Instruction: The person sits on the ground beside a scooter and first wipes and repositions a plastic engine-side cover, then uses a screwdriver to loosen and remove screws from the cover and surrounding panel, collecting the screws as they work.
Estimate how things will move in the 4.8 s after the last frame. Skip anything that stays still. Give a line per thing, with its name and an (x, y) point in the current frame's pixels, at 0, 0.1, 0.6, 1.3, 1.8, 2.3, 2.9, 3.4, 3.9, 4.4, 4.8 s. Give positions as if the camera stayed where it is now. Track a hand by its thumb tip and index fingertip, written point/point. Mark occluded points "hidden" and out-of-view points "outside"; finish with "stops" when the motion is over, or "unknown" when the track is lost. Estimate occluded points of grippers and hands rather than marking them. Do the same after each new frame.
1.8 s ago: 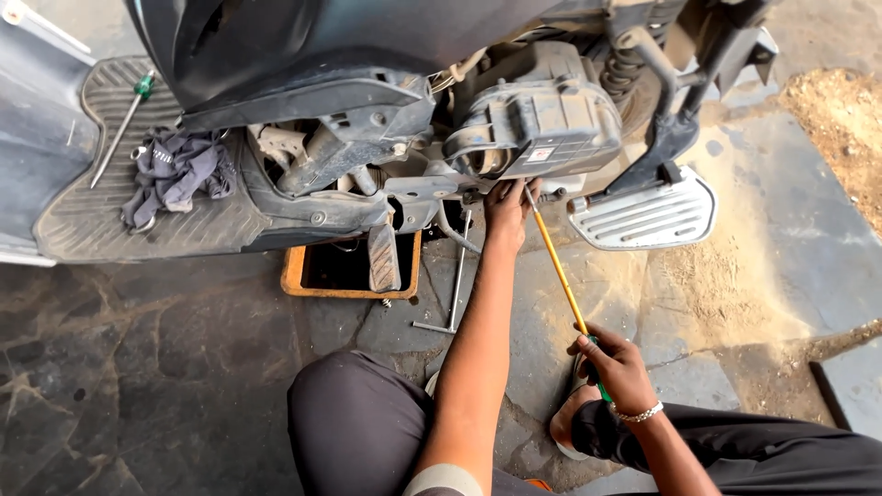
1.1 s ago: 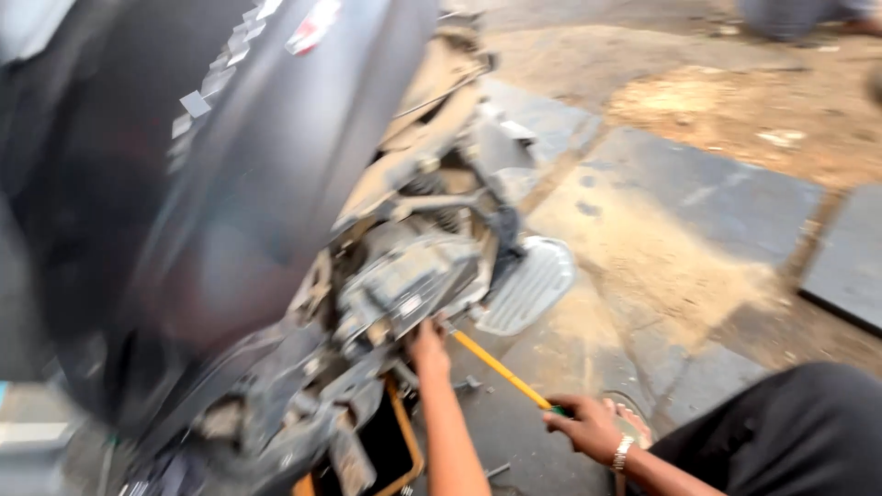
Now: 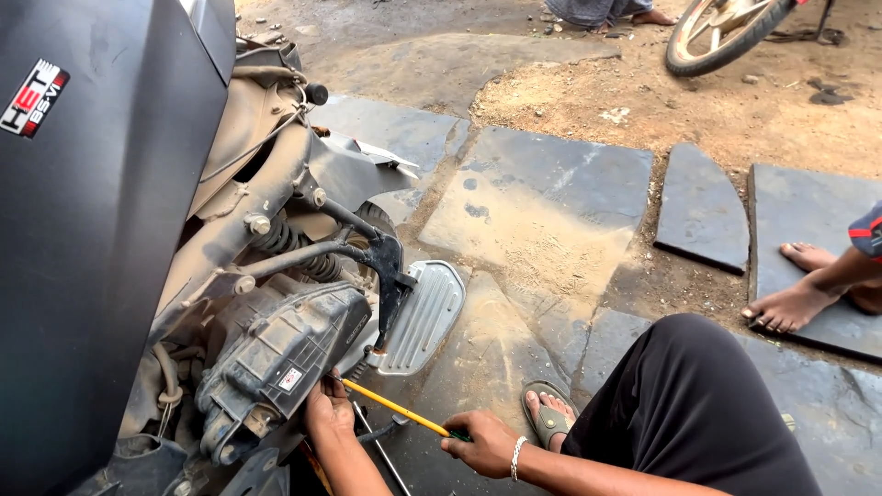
long yellow screwdriver with green handle: (409, 415) (409, 418) (392, 412) (396, 408) (401, 412) (395, 400) (387, 417) (393, 401) (393, 391) (391, 388) (400, 381)
left hand: (314, 369)/(319, 366) (312, 373)/(322, 368) (380, 412)/(402, 405) (390, 396)/(398, 390) (390, 400)/(404, 394) (402, 398)/(412, 397) (385, 410)/(406, 410) (396, 391)/(413, 395) (401, 389)/(413, 394) (400, 388)/(414, 391) (405, 380)/(417, 383)
right hand: (442, 444)/(443, 435) (434, 449)/(437, 441) (414, 412)/(412, 445) (425, 398)/(430, 445) (435, 403)/(441, 440) (428, 409)/(439, 426) (421, 408)/(431, 445) (428, 408)/(432, 442) (424, 410)/(436, 424) (428, 417)/(442, 435) (428, 403)/(443, 423)

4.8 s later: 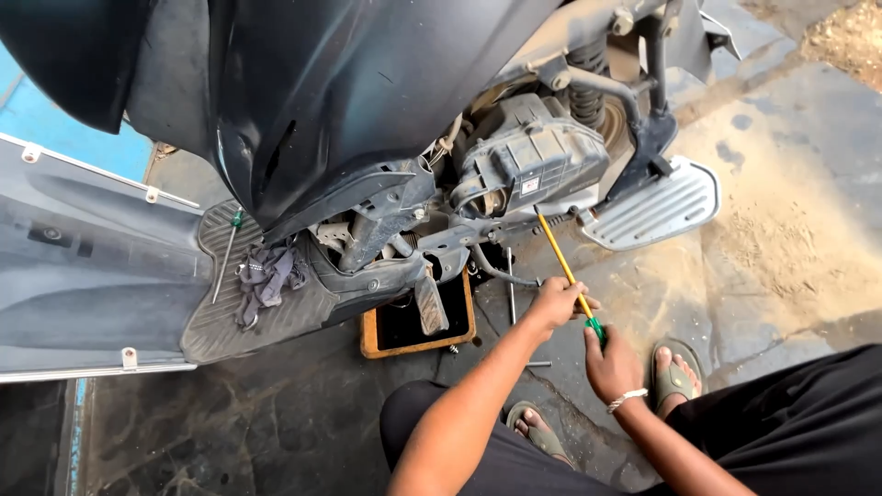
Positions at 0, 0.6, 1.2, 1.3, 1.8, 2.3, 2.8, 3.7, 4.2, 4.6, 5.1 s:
left hand: (579, 284)/(585, 293) (576, 284)/(579, 294) (570, 278)/(577, 288) (570, 275)/(578, 288) (576, 269)/(583, 281) (566, 271)/(574, 280) (571, 275)/(580, 282) (570, 270)/(578, 284) (573, 278)/(578, 289) stops
right hand: (586, 315)/(584, 339) (585, 319)/(580, 343) (587, 324)/(588, 336) (584, 325)/(598, 328) (593, 320)/(593, 330) (592, 316)/(578, 345) (592, 314)/(582, 347) (588, 310)/(583, 346) (594, 312)/(586, 349) stops

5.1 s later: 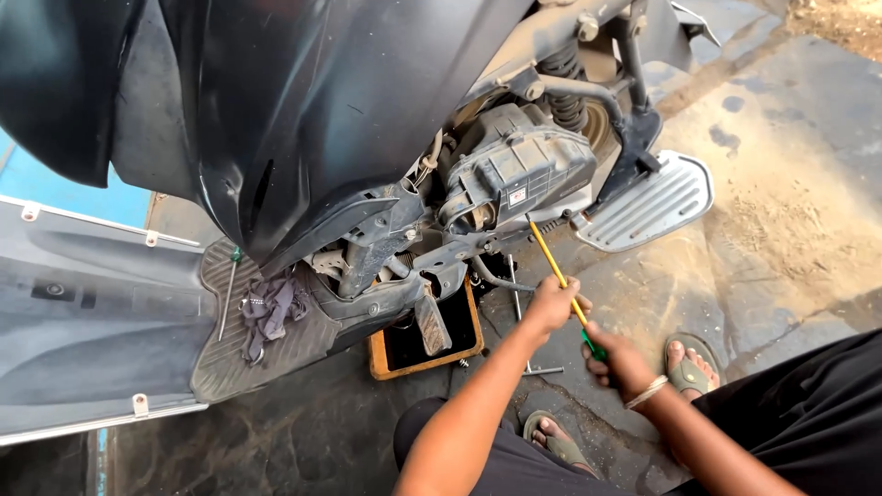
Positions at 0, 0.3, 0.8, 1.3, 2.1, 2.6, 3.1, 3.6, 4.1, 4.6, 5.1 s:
long yellow screwdriver with green handle: (566, 289) (573, 290) (576, 289) (579, 293) (568, 288) (563, 281) (546, 281) (547, 283) (541, 287) (536, 291) (539, 295)
left hand: (576, 281)/(580, 286) (577, 283)/(580, 286) (577, 281)/(579, 283) (576, 283)/(578, 284) (555, 282)/(552, 277) (512, 275)/(502, 263) (520, 309)/(509, 288) (527, 303)/(517, 282) (551, 290)/(555, 299) (543, 284)/(551, 295) (537, 275)/(548, 286)
right hand: (592, 323)/(595, 351) (585, 331)/(595, 351) (591, 326)/(598, 344) (588, 329)/(599, 351) (582, 316)/(583, 340) (568, 306)/(577, 326) (551, 310)/(564, 332) (551, 321)/(557, 347) (553, 323)/(559, 345) (549, 315)/(548, 354) (557, 312)/(558, 357)

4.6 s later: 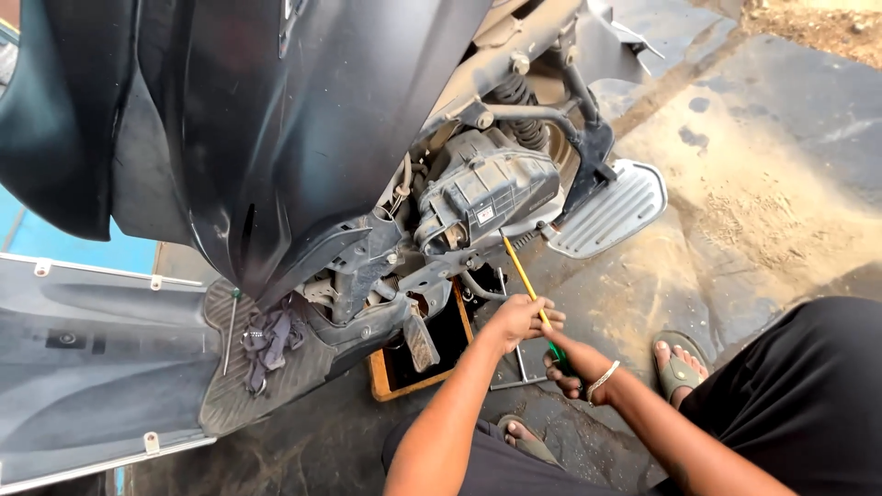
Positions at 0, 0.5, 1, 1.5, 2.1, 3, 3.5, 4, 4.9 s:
left hand: (542, 295)/(552, 306) (536, 286)/(547, 297) (538, 283)/(545, 297) (546, 289)/(550, 303) (546, 283)/(549, 296) (537, 278)/(545, 282) (495, 235)/(494, 230) (490, 235)/(494, 231) (485, 231)/(497, 230)
right hand: (550, 326)/(552, 365) (557, 323)/(561, 367) (566, 329)/(556, 360) (560, 327)/(560, 356) (571, 323)/(566, 355) (561, 325)/(571, 347) (559, 336)/(568, 357) (556, 350)/(560, 380) (574, 347)/(579, 374)

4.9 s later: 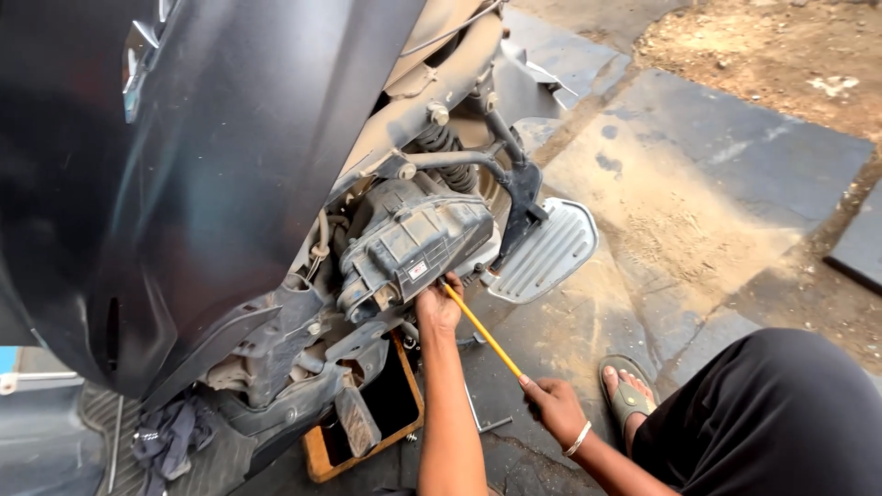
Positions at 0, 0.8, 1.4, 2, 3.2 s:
right hand: (523, 376)/(531, 402) (512, 389)/(525, 409) (509, 403)/(522, 401) (517, 384)/(523, 402) (518, 382)/(513, 391)

